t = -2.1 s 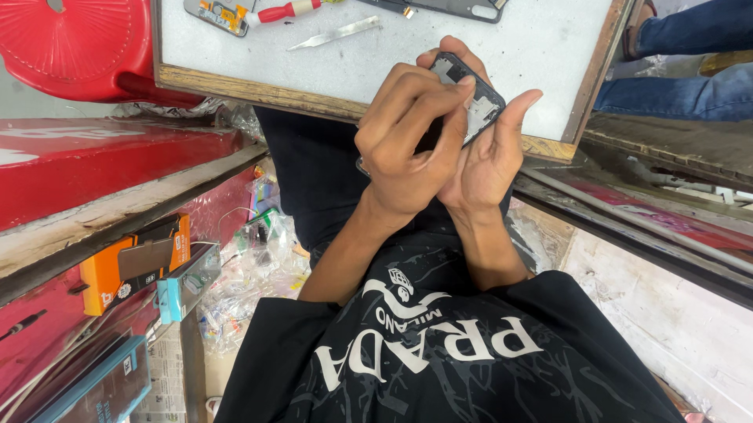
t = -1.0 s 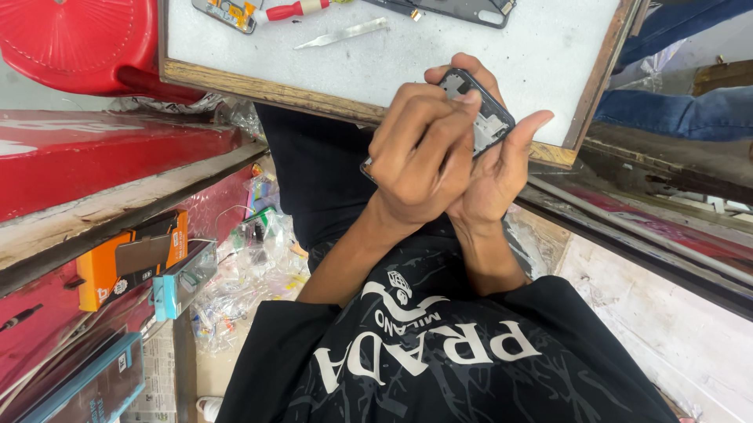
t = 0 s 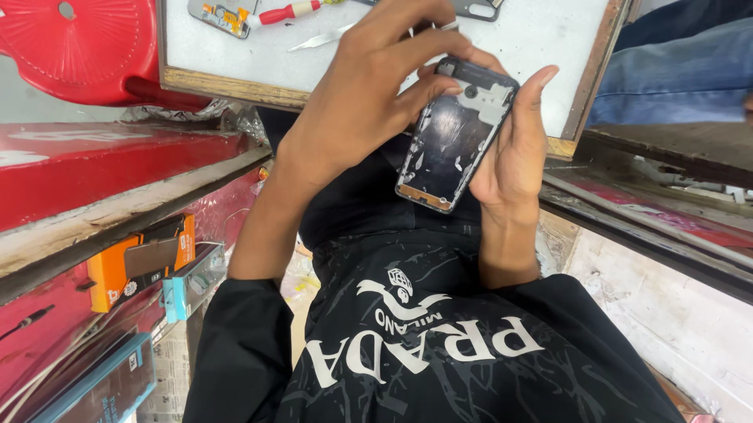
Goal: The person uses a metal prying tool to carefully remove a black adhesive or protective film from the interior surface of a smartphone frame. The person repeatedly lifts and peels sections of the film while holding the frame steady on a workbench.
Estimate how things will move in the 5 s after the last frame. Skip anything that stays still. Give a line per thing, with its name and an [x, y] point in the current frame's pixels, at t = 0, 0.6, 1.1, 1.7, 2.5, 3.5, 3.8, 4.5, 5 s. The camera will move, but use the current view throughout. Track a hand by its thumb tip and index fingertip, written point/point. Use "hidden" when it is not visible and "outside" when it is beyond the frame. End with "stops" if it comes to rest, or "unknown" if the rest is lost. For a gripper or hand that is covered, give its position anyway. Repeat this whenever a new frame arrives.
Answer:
smartphone frame: [455, 135] [465, 139] [458, 135] [469, 123] [466, 130] [471, 130] [466, 132] [466, 132] [461, 136]
left hand: [449, 87]/[457, 47] [423, 32]/[419, 32] unknown
right hand: [559, 71]/[456, 56] [563, 69]/[461, 57] [545, 72]/[461, 60] [516, 94]/[477, 56] [577, 122]/[488, 63] [566, 120]/[471, 72] [570, 124]/[472, 77] [568, 124]/[469, 79] [568, 124]/[466, 81]

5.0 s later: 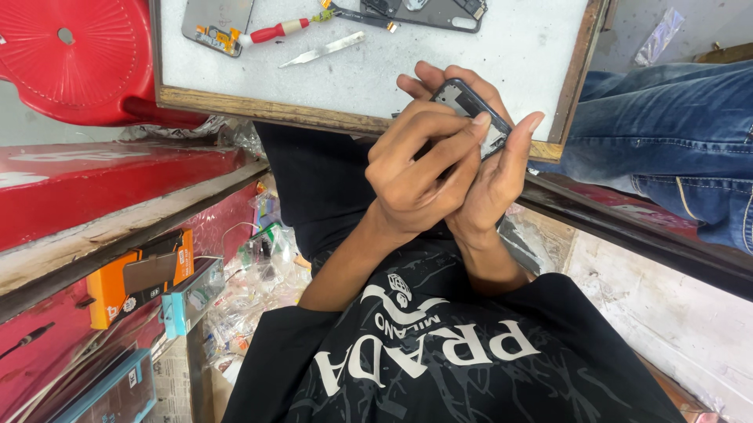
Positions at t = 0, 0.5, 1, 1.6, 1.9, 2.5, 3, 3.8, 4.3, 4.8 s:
smartphone frame: [447, 139] [444, 136] [444, 133] [440, 135] [445, 137] [429, 140] [435, 135] [429, 138] [432, 132] [462, 107]
left hand: [480, 135]/[483, 117] [462, 118]/[460, 105] [457, 116]/[455, 100] [462, 122]/[462, 107] [444, 111]/[442, 96] [471, 136]/[472, 117] [471, 139]/[473, 122] [469, 138]/[474, 123] [398, 71]/[393, 58] outside
right hand: [548, 122]/[448, 86] [539, 121]/[442, 82] [536, 119]/[438, 84] [536, 120]/[443, 84] [533, 121]/[442, 84] [539, 122]/[444, 83] [539, 123]/[440, 78] [537, 121]/[437, 70] [530, 104]/[444, 63] [501, 54]/[491, 42]

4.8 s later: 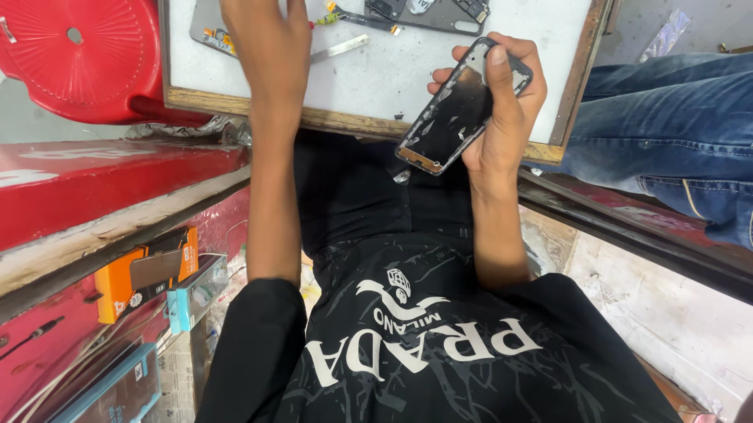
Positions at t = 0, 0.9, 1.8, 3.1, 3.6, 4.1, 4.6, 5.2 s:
smartphone frame: [461, 107] [426, 102] [431, 98] [433, 109] [433, 115] [434, 120] [431, 90] [430, 91]
flat metal prying blade: [333, 51] [369, 61] [398, 81] [370, 77] [389, 71] [387, 69] [387, 84] hidden
left hand: outside [394, 57]/[387, 53] [413, 66]/[406, 67] [384, 83]/[385, 71] [401, 77]/[405, 63] [411, 70]/[408, 60] [393, 77]/[390, 64] [399, 71]/[395, 62]
right hand: [499, 55]/[490, 43] [434, 62]/[437, 38] [440, 63]/[442, 42] [433, 71]/[424, 58] [421, 81]/[414, 70] [405, 77]/[419, 52] [409, 123]/[410, 65] [409, 118]/[405, 71]

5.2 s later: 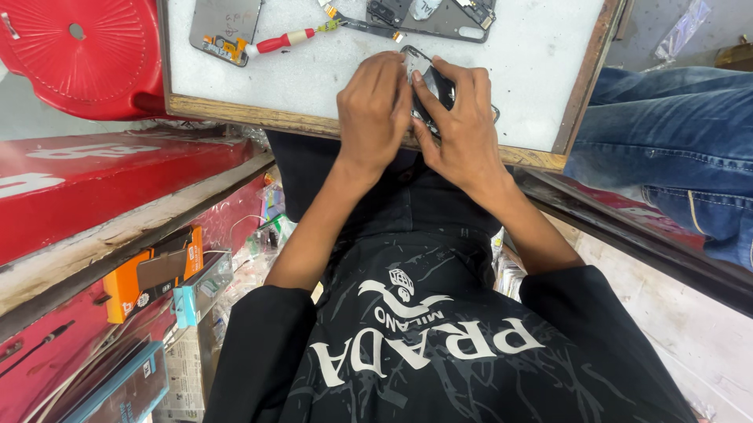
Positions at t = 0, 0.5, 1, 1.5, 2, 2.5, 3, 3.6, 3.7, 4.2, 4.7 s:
flat metal prying blade: hidden hidden hidden hidden [378, 130] [376, 127] [379, 110] [383, 89] [375, 77] [350, 83] [361, 105]
left hand: [407, 73]/[403, 64] [403, 78]/[400, 63] [388, 92]/[385, 79] [365, 82]/[353, 72] [384, 119]/[379, 113] [383, 111]/[377, 101] [397, 115]/[386, 105] [395, 75]/[392, 68] [392, 62]/[385, 60] [373, 72]/[368, 70] [372, 88]/[367, 85]
right hand: [415, 120]/[413, 73] [417, 121]/[413, 72] [406, 119]/[411, 74] [405, 115]/[410, 73] [405, 114]/[409, 71] [403, 112]/[410, 69] [406, 115]/[411, 71] [410, 122]/[410, 76] [410, 124]/[411, 79] [433, 130]/[404, 96] [424, 116]/[397, 88]

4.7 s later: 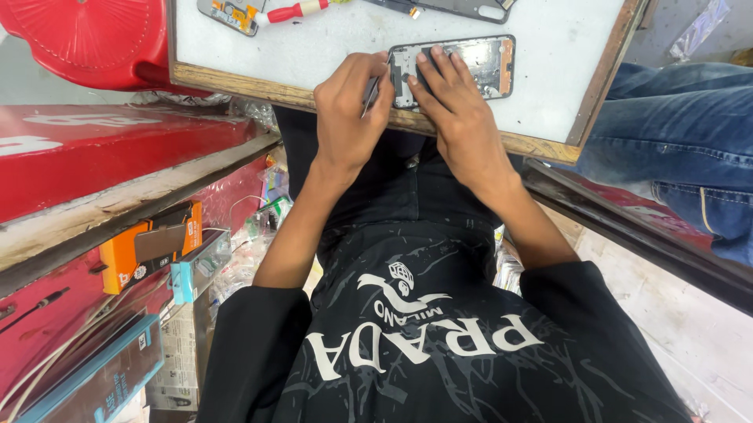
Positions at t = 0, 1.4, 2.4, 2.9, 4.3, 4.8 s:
flat metal prying blade: [373, 90] [366, 81] [477, 48] [483, 48] [455, 62] [393, 70]
left hand: [386, 72]/[381, 69] [387, 67]/[391, 54] [497, 54]/[493, 47] [503, 52]/[502, 47] [479, 57]/[472, 47] [406, 65]/[415, 54]
right hand: [436, 105]/[411, 74] [438, 110]/[406, 91] [442, 115]/[416, 103] [440, 112]/[416, 100] [440, 117]/[416, 108] [441, 109]/[409, 93]

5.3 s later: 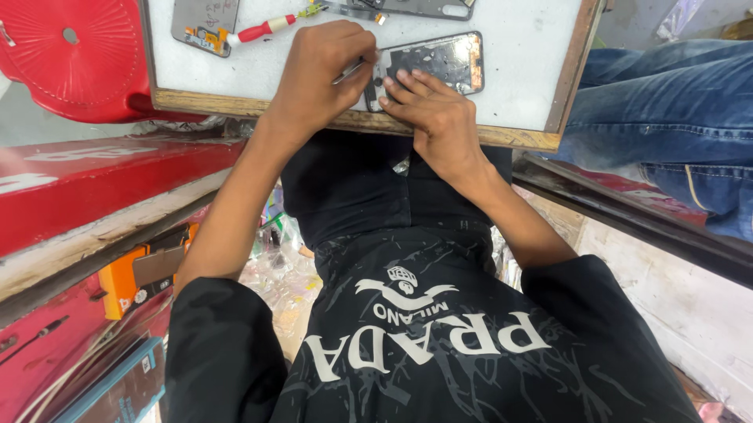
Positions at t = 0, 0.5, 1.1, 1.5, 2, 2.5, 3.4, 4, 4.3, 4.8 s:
flat metal prying blade: [352, 71] [353, 71] [350, 73] [365, 85] [354, 88] [369, 66] [353, 77] [316, 96] [314, 97] [309, 97]
left hand: [369, 64]/[365, 58] [368, 65]/[364, 57] [362, 74]/[360, 65] [383, 74]/[382, 64] [370, 75]/[369, 66] [390, 66]/[386, 56] [363, 68]/[359, 61] [333, 70]/[328, 74] [333, 70]/[328, 72] [334, 65]/[330, 68]
right hand: [418, 109]/[384, 97] [425, 113]/[387, 92] [424, 114]/[388, 101] [427, 111]/[389, 98] [426, 110]/[387, 98] [428, 111]/[388, 100] [422, 109]/[388, 98] [359, 59]/[359, 46] [363, 52]/[363, 52] [351, 22]/[359, 22]

